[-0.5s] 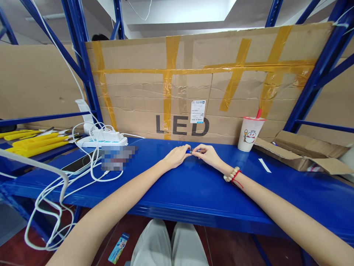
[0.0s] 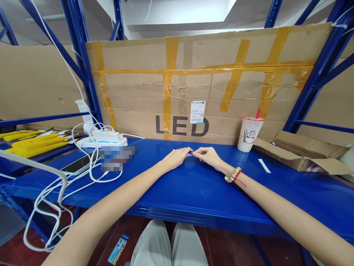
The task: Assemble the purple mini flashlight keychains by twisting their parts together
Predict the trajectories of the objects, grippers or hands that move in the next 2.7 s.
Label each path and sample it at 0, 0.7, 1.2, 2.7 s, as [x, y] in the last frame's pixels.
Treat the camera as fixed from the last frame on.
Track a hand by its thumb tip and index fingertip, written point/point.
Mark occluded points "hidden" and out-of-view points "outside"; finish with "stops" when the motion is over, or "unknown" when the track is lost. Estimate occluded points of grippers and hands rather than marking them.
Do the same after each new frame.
right hand: [192, 154]/[194, 155] [189, 151]/[191, 151] [192, 149]/[192, 148] [188, 157]/[189, 153]

